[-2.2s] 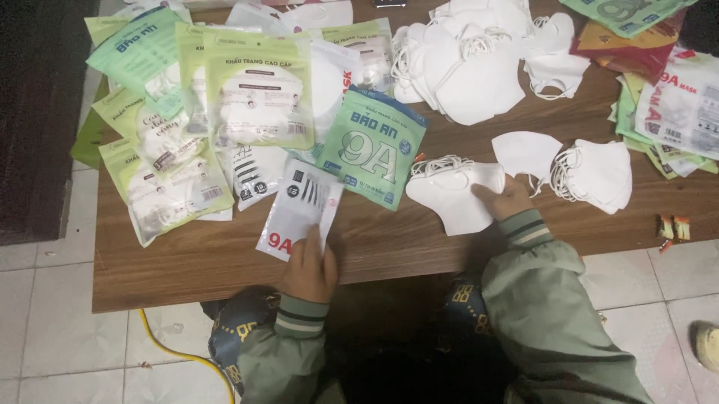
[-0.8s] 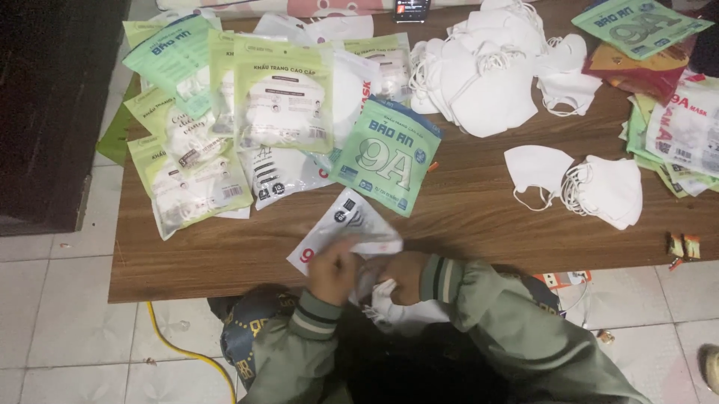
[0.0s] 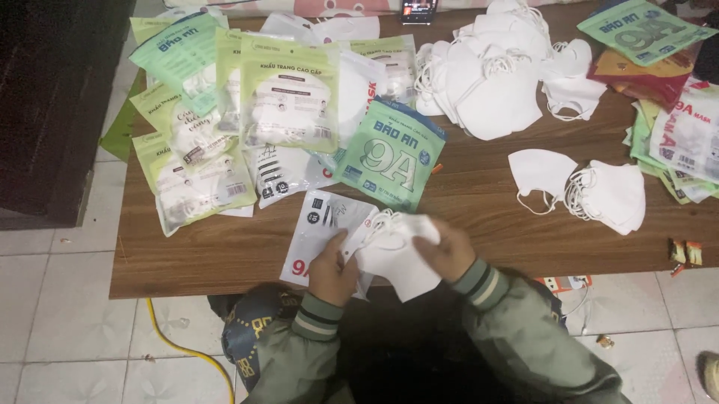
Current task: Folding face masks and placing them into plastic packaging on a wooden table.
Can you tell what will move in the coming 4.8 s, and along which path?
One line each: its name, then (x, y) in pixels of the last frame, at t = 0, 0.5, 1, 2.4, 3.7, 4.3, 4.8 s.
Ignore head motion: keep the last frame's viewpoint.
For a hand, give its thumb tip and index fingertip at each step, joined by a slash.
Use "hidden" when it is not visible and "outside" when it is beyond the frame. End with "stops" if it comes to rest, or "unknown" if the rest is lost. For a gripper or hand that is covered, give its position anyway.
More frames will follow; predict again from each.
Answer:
white 9A MASK plastic bag: (327, 238) (338, 238) (356, 237) (239, 165) (194, 96) (186, 101) (196, 116)
stack of white folded masks: (399, 252) (383, 274) hidden hidden hidden hidden hidden
green Bao An 9A bag: (390, 154) (390, 154) (390, 154) (398, 158) (285, 96) (291, 97) (297, 100)
left hand: (351, 254)/(340, 233) (365, 258)/(357, 233) (392, 278)/(387, 247) (242, 179)/(232, 174) (196, 97)/(208, 117) (211, 143)/(222, 152) (326, 182)/(301, 169)
right hand: (413, 241)/(414, 221) (375, 264)/(380, 241) (389, 270)/(392, 237) (413, 181)/(442, 175) (273, 112)/(307, 93) (330, 98)/(363, 83) (426, 179)/(435, 162)

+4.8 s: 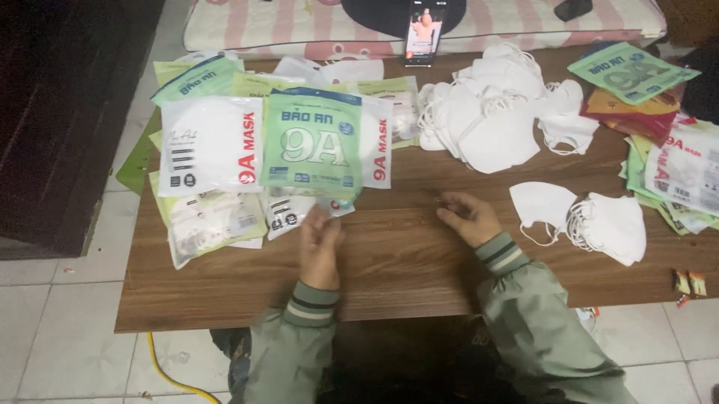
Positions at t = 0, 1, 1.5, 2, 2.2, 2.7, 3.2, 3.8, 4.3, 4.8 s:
green Bao An 9A bag: (312, 140) (320, 121) (325, 132) stops
white folded mask: (540, 204) (540, 204) (540, 204) (540, 204) (540, 204) (497, 213) (474, 219) (410, 264) (406, 271) (411, 270)
white folded mask: (568, 131) (568, 131) (568, 131) (568, 131) (568, 131) (568, 131) (568, 131) (568, 131) (570, 124) (542, 183)
left hand: (339, 217)/(313, 203) (337, 147)/(333, 154) (346, 179)/(342, 193) (367, 214)/(350, 214) (377, 244)/(361, 236) (377, 264)/(377, 252) (397, 269)/(395, 262) (388, 261)/(387, 255) (383, 271)/(384, 266) (388, 271)/(390, 265)
right hand: (434, 212)/(441, 196) (438, 219)/(441, 206) (441, 221)/(444, 207) (443, 216)/(444, 203) (466, 199)/(472, 187) (517, 205)/(506, 193) (479, 213)/(485, 202) (520, 185)/(518, 174) (557, 152)/(553, 142) (581, 161)/(565, 162)

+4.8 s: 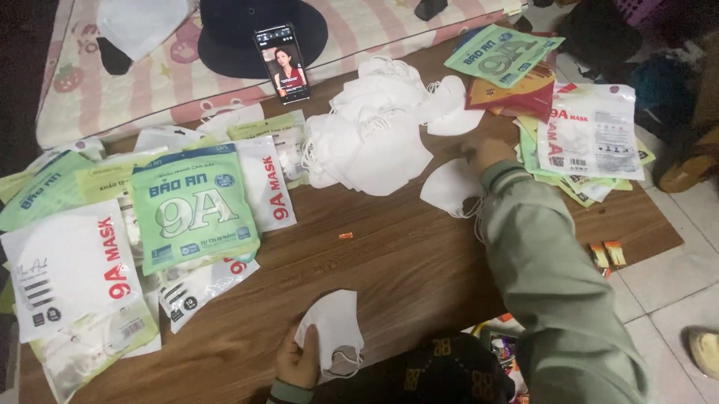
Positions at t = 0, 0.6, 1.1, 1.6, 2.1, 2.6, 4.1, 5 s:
white folded mask: (333, 322) (332, 323) (332, 326) (296, 292) (278, 298) (275, 312) hidden hidden
white folded mask: (453, 186) (448, 208) (502, 227) (410, 237) (357, 263) (323, 287) (300, 281) (298, 282)
small pile of white masks: (520, 217) (520, 217) (520, 217) (520, 217) (520, 217) (520, 217) (391, 245) (350, 264)
left hand: (311, 329)/(315, 319) (312, 330)/(319, 324) (311, 331)/(317, 326) (270, 294)/(271, 290) (259, 291)/(268, 285) (269, 298)/(278, 286) (271, 279)/(279, 271) (273, 284)/(279, 275)
right hand: (480, 156)/(468, 159) (441, 195)/(444, 187) (521, 246)/(495, 213) (413, 228)/(423, 209) (363, 247)/(366, 241) (326, 270)/(330, 264) (420, 257)/(409, 234) (353, 286)/(343, 283)

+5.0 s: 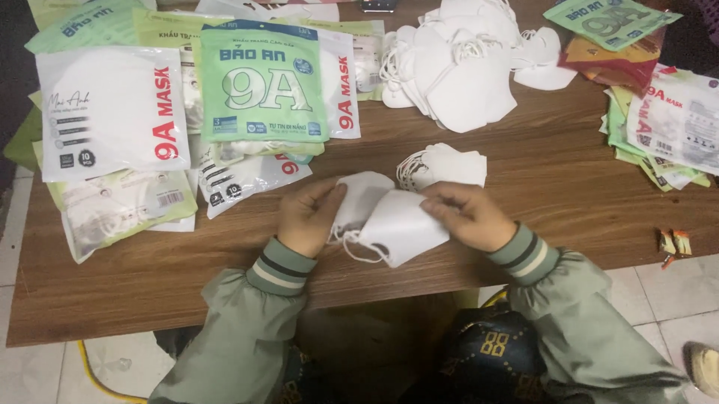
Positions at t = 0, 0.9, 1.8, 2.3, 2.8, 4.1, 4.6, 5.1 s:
white folded mask: (403, 226) (371, 212) (364, 212) (365, 215) (364, 213) hidden hidden hidden
white folded mask: hidden hidden hidden hidden (452, 177) (401, 231) (391, 239) (388, 233)
left hand: (342, 185)/(346, 179) (349, 194)/(351, 185) (339, 187)/(341, 180) (341, 190)/(346, 183) (339, 189)/(344, 184) (368, 204)/(369, 196) (373, 211)/(374, 201) (373, 209)/(374, 184)
right hand: (428, 206)/(415, 202) (448, 184)/(431, 176) (458, 213)/(451, 190) (447, 213)/(441, 197) (453, 215)/(438, 192) (402, 203)/(397, 197) (390, 211)/(388, 205) (390, 227)/(392, 215)

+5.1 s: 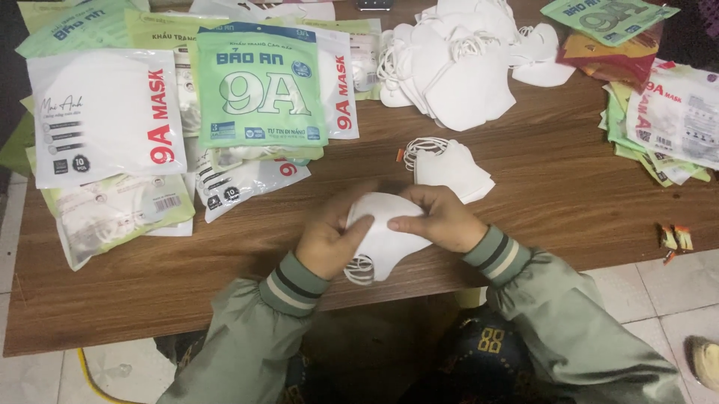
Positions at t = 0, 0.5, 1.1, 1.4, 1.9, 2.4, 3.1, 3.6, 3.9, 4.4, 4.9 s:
white folded mask: (388, 232) (356, 205) (359, 206) (360, 206) (361, 207) (360, 207) (353, 210) hidden hidden hidden hidden
white folded mask: hidden hidden hidden hidden hidden (441, 168) (414, 184) (387, 231) (369, 206) stops
left hand: (373, 209)/(373, 183) (339, 199)/(349, 191) (347, 202)/(352, 193) (349, 201)/(354, 195) (350, 198)/(354, 193) (349, 198)/(356, 193) (354, 196)/(352, 191) (366, 209)/(368, 206) (341, 193)/(347, 190) (345, 194)/(345, 188) (341, 186)/(344, 185)
right hand: (390, 226)/(392, 214) (444, 200)/(439, 174) (443, 190)/(434, 177) (440, 194)/(438, 179) (440, 199)/(437, 178) (436, 200)/(437, 185) (448, 166)/(441, 162) (397, 202)/(388, 206) (438, 193)/(432, 170) (439, 202)/(434, 190) (432, 208)/(434, 197)

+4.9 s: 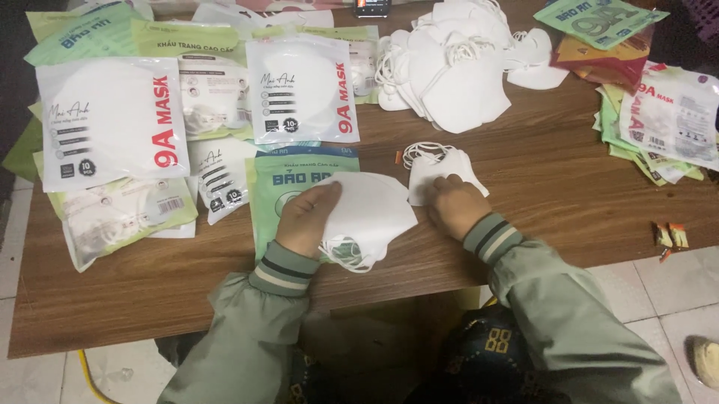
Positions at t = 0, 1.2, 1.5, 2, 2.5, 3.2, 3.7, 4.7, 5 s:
white folded mask: (370, 211) (366, 211) (362, 211) (354, 205) hidden hidden hidden hidden hidden
white folded mask: (445, 173) (440, 175) (446, 178) (414, 225) (395, 228) (362, 209) (363, 211) hidden hidden
white folded mask: hidden hidden hidden hidden hidden hidden (437, 181) (395, 226) (388, 229)
left hand: (340, 188)/(344, 186) (336, 188)/(340, 187) (331, 188)/(334, 185) (338, 187)/(343, 185) (356, 197)/(359, 193) (331, 188)/(333, 182) (335, 189)/(335, 183) (347, 193)/(350, 188) (359, 195)/(358, 192)
right hand: (430, 209)/(432, 198) (444, 198)/(443, 192) (478, 150)/(476, 141) (420, 182)/(410, 189) (390, 195)/(384, 201) (434, 212)/(428, 190) (430, 207)/(428, 200) (388, 201)/(388, 201) (373, 207)/(377, 208)

